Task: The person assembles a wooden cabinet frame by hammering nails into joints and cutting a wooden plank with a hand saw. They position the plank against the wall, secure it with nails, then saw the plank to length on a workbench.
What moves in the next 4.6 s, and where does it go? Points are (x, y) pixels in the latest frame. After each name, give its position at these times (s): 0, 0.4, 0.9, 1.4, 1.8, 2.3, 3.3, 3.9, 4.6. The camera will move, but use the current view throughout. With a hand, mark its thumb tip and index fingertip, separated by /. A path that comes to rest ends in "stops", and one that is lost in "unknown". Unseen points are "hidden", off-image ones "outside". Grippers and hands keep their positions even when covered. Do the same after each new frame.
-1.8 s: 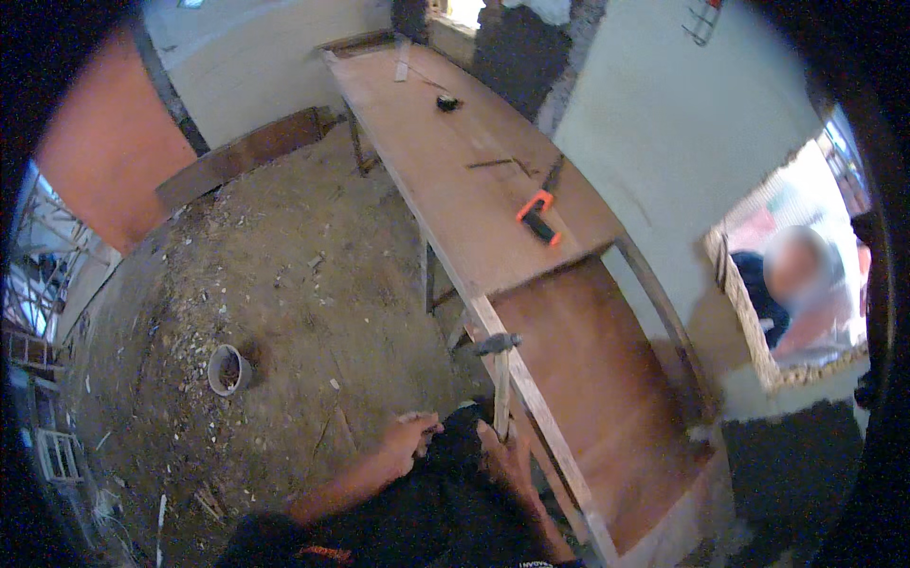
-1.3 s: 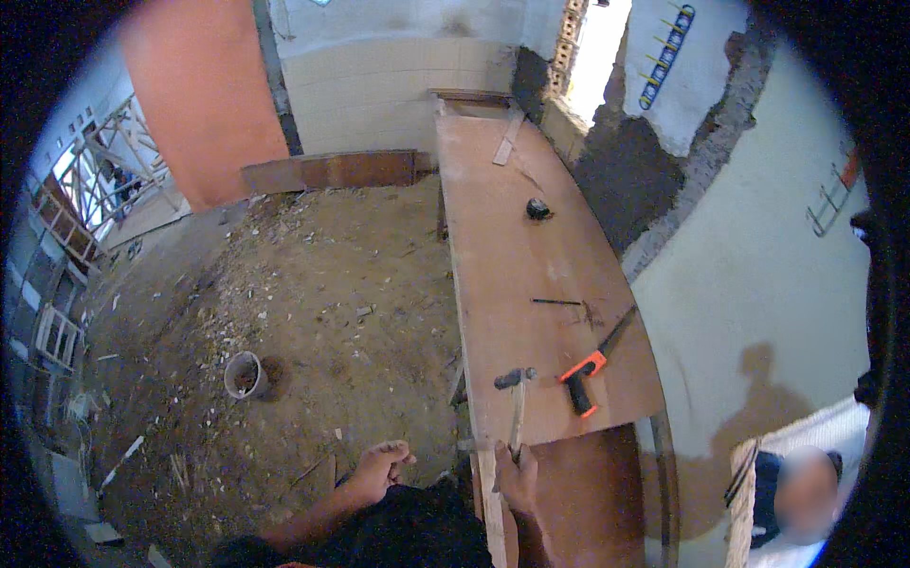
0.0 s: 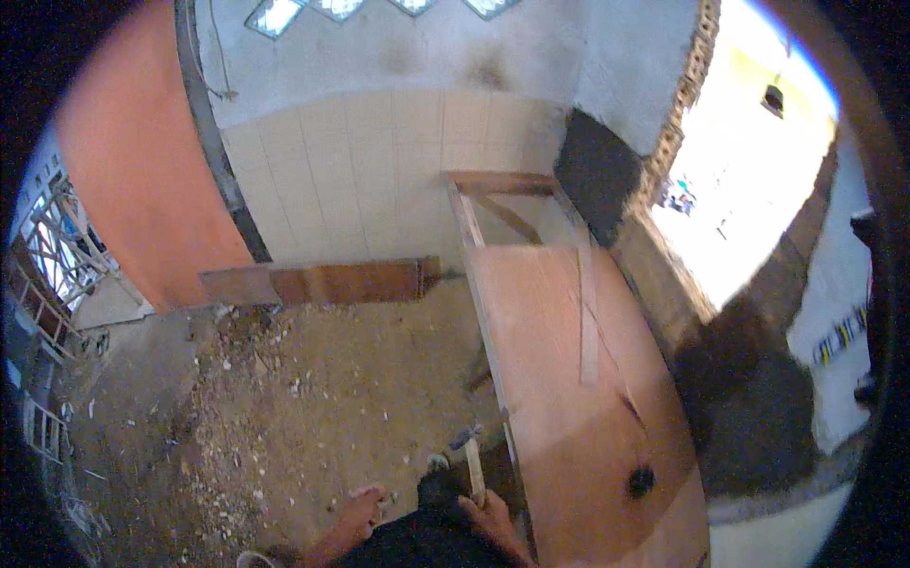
hammer with wooden handle: (473, 461) (448, 315) (467, 261) (478, 218) (510, 234) (546, 222) (569, 194) (569, 201) (586, 191)
left hand: (383, 484)/(385, 491) (353, 368)/(357, 377) (396, 225)/(390, 230) (497, 165)/(494, 170) (542, 179)/(539, 179) (556, 188)/(555, 188) (559, 187)/(559, 187) (559, 186)/(560, 185) (546, 182)/(549, 182)
right hand: (464, 499)/(473, 502) (447, 347)/(459, 352) (450, 278)/(458, 288) (460, 225)/(468, 235) (488, 231)/(495, 240) (527, 217)/(529, 227) (559, 197)/(565, 204) (560, 205)/(568, 214) (565, 195)/(572, 201)

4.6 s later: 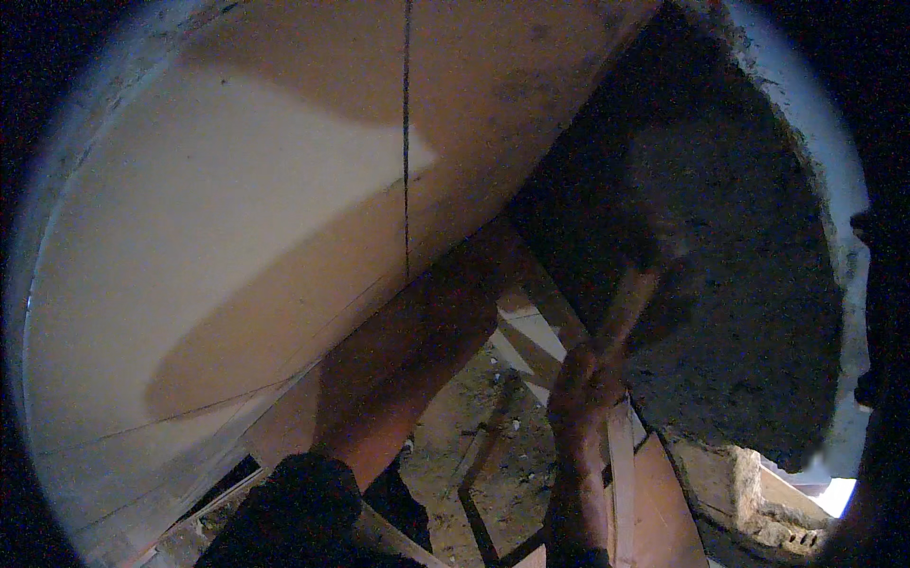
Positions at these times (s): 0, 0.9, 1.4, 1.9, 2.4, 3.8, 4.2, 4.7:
hammer with wooden handle: (630, 301) (589, 326) (528, 265) (516, 371) (528, 502) (421, 499) (359, 463) (332, 457)
left hand: (496, 283)/(500, 262) (487, 280)/(498, 259) (486, 281)/(494, 257) (458, 292)/(460, 267) (489, 502)/(489, 476) (302, 420)/(304, 409) (305, 419)/(305, 411) (308, 428)/(305, 415)
right hand: (575, 341)/(585, 326) (543, 335)/(541, 333) (516, 328)/(529, 312) (488, 424)/(502, 427) (474, 528)/(481, 521) (401, 540)/(417, 539) (364, 518)/(381, 510) (345, 510)/(369, 503)

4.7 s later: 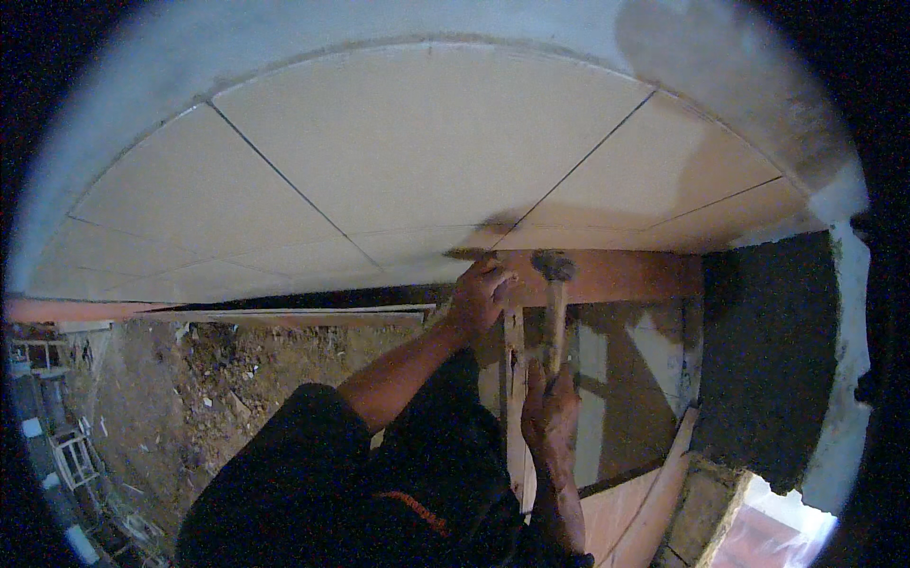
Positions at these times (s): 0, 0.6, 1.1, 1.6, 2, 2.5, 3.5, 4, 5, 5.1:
hammer with wooden handle: (555, 315) (596, 349) (591, 336) (574, 345) (646, 445) (577, 380) (583, 311) (508, 302) (579, 482) (587, 463)
left hand: (508, 287)/(512, 275) (496, 297)/(487, 282) (509, 309)/(504, 311) (515, 305)/(510, 302) (516, 312)/(511, 304) (518, 311)/(515, 306) (513, 303)/(505, 295) (499, 301)/(494, 301) (610, 281)/(634, 263) (621, 282)/(641, 261)
right hand: (532, 369)/(543, 376) (551, 389)/(569, 379) (552, 367)/(547, 372) (540, 371)/(541, 383) (546, 399)/(543, 406) (535, 387)/(534, 383) (546, 354)/(547, 361) (513, 353)/(526, 355) (557, 481)/(544, 487) (565, 468)/(550, 472)

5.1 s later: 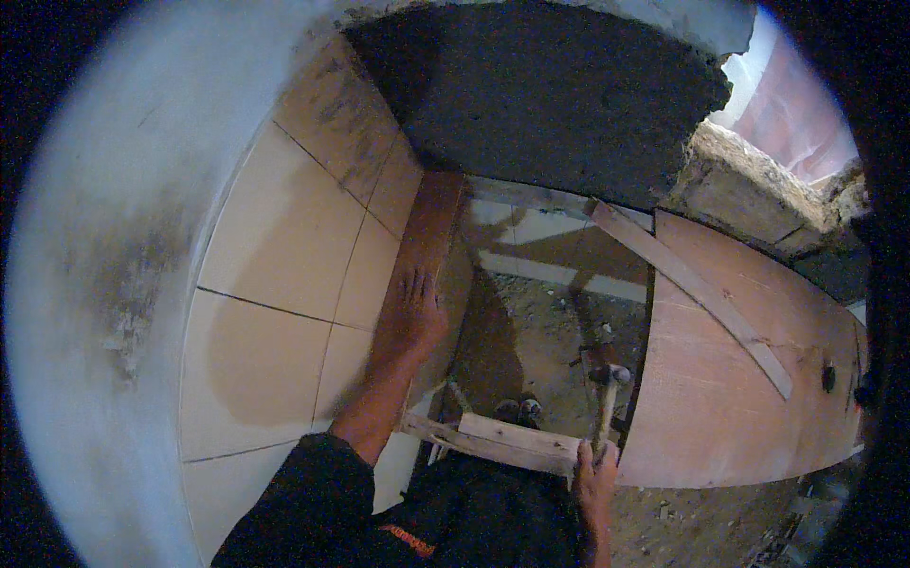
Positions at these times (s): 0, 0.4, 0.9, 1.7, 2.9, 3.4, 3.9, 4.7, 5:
hammer with wooden handle: (607, 409) (534, 290) (501, 238) (489, 232) (674, 473) (706, 536) (673, 544) hidden hidden
left hand: (441, 298)/(426, 268) (444, 297)/(429, 266) (447, 289)/(442, 264) (449, 293)/(446, 277) (536, 356)/(534, 353) (680, 490)/(676, 484) (737, 467)/(731, 463) (821, 359)/(820, 353) (838, 321)/(835, 317)
right hand: (589, 441)/(590, 451) (526, 302)/(516, 321) (500, 240)/(481, 254) (485, 235)/(474, 252) (656, 485)/(644, 490) (696, 547)/(681, 544) (668, 545)/(664, 548) (778, 485)/(772, 492) (793, 470)/(789, 477)

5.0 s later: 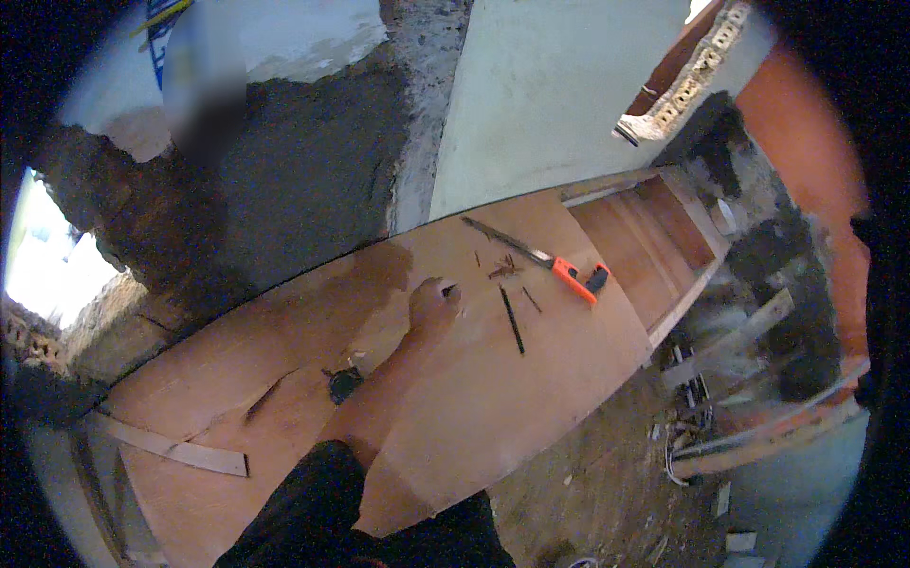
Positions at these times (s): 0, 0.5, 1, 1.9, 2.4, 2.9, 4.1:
hammer with wooden handle: hidden (571, 536) (560, 520) (381, 565) (263, 561) (175, 514) (92, 448)
left hand: (457, 291)/(449, 288) (471, 253)/(461, 252) (459, 250)/(450, 247) outside outside outside (75, 433)/(78, 433)
right hand: (507, 514)/(514, 517) (563, 497)/(565, 503) (558, 516)/(558, 523) (423, 546)/(430, 535) outside/(277, 564) (173, 523)/(179, 519) (95, 470)/(101, 468)

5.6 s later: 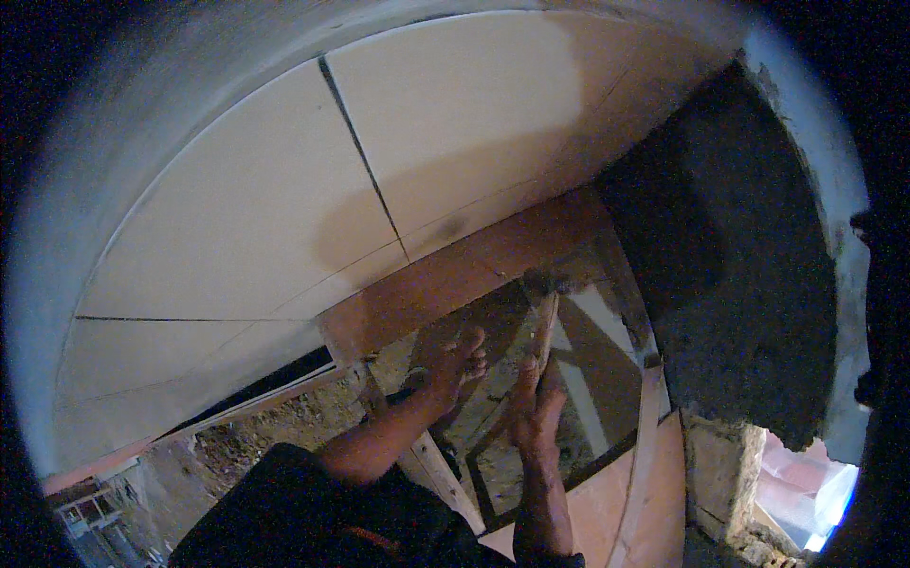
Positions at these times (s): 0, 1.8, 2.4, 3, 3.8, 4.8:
hammer with wooden handle: (545, 327) (539, 343) (556, 542) (555, 536) hidden hidden
left hand: (476, 331)/(475, 319) (485, 300)/(467, 278) (493, 501)/(499, 482) (517, 465)/(512, 452) outside outside
right hand: (528, 356)/(529, 361) (515, 375)/(516, 386) (531, 556)/(537, 556) outside outside outside

